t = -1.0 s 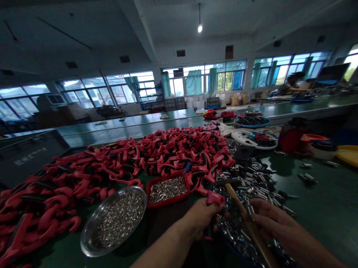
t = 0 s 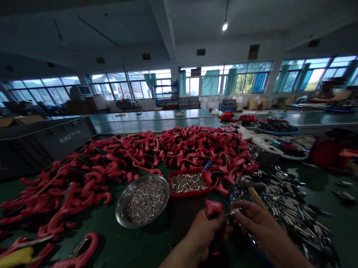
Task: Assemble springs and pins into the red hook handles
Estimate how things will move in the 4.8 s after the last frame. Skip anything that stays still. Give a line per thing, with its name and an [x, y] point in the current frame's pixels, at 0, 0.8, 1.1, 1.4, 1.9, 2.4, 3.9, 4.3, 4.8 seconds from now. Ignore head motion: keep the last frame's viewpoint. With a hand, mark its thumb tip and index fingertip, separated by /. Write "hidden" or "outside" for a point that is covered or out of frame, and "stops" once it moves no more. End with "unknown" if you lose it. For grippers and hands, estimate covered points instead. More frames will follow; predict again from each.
red hook handle with black grip: [214, 219] [211, 224] [211, 223] [211, 222] [214, 226] [218, 233] [217, 231] [215, 231] [220, 232]
left hand: [230, 214]/[226, 211] [227, 219]/[222, 217] [227, 219]/[223, 217] [225, 216]/[220, 213] [226, 220]/[220, 216] [222, 227]/[228, 228] [214, 232]/[217, 246] [213, 232]/[219, 243] [218, 216]/[226, 245]
right hand: [234, 212]/[231, 207] [234, 213]/[231, 208] [235, 215]/[231, 209] [239, 212]/[235, 207] [236, 214]/[232, 209] [235, 211]/[231, 202] [232, 241]/[224, 238] [237, 237]/[227, 227] [226, 230]/[222, 228]

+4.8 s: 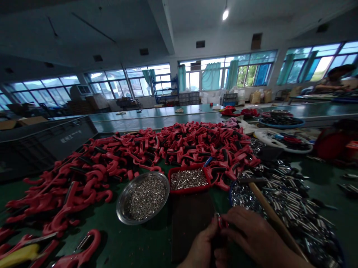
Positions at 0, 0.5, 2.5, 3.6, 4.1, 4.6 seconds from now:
red hook handle with black grip: [219, 228] [203, 219] [180, 227] hidden [186, 229] [191, 243]
metal spring on plunger: hidden hidden [190, 231] hidden [196, 233] [201, 251]
left hand: [217, 211]/[225, 240] [206, 210]/[210, 223] [186, 235]/[192, 234] unknown
right hand: [224, 226]/[221, 224] [245, 202]/[240, 199] unknown

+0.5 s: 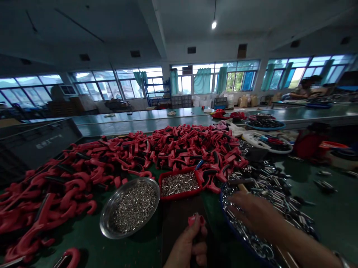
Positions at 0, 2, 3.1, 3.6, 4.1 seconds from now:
red hook handle with black grip: [195, 225] [171, 237] hidden [177, 238] [182, 252]
metal spring on plunger: hidden [182, 240] hidden [188, 241] [193, 261]
left hand: [198, 215]/[203, 228] [176, 245]/[184, 242] unknown

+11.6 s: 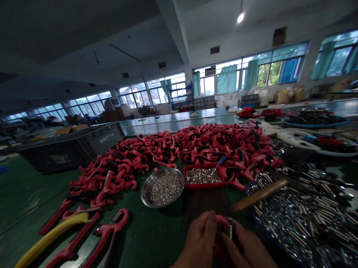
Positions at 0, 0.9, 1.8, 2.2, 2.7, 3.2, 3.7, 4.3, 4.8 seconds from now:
red hook handle with black grip: [220, 229] [222, 240] [210, 210] stops
metal spring on plunger: [230, 229] hidden [215, 208] [217, 209] [220, 211] stops
left hand: [212, 212]/[223, 228] [219, 220]/[222, 242] [222, 241]/[210, 193] [208, 192]/[203, 181] [196, 176]/[193, 175] [196, 175]/[196, 175] [211, 191]/[211, 191] [209, 195]/[212, 193] [199, 187]/[198, 198]

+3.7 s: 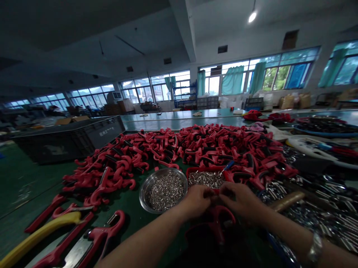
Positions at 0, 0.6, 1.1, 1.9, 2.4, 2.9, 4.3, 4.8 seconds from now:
left hand: [219, 199]/[218, 199] [217, 204]/[221, 202] [205, 194]/[203, 206] [215, 211]/[212, 211] [217, 213]/[212, 211] [226, 239]/[218, 219] [237, 265]/[217, 208] outside/[218, 209]
right hand: [222, 196]/[221, 199] [228, 207]/[215, 191] [230, 211]/[229, 213] [235, 214]/[233, 217] [238, 218]/[232, 220] [254, 236]/[231, 217] unknown

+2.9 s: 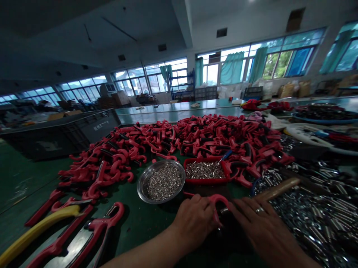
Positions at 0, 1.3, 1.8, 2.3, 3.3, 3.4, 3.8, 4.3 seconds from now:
red hook handle with black grip: [215, 207] [218, 209] [218, 210] [216, 207] [217, 214] stops
metal spring on plunger: [223, 211] [225, 210] [226, 211] [227, 211] [219, 201] stops
wooden-handled hammer: [276, 191] hidden hidden [298, 209] stops
blue-handled awl: [226, 156] [226, 156] [226, 156] [226, 156] [229, 154] [229, 153] [214, 152] [234, 186]
left hand: [223, 225]/[215, 207] [233, 248]/[215, 196] [229, 261]/[216, 197] [204, 229]/[219, 207] [208, 203]/[203, 188] [209, 205]/[206, 190] [207, 204]/[204, 190] [205, 204]/[205, 190]

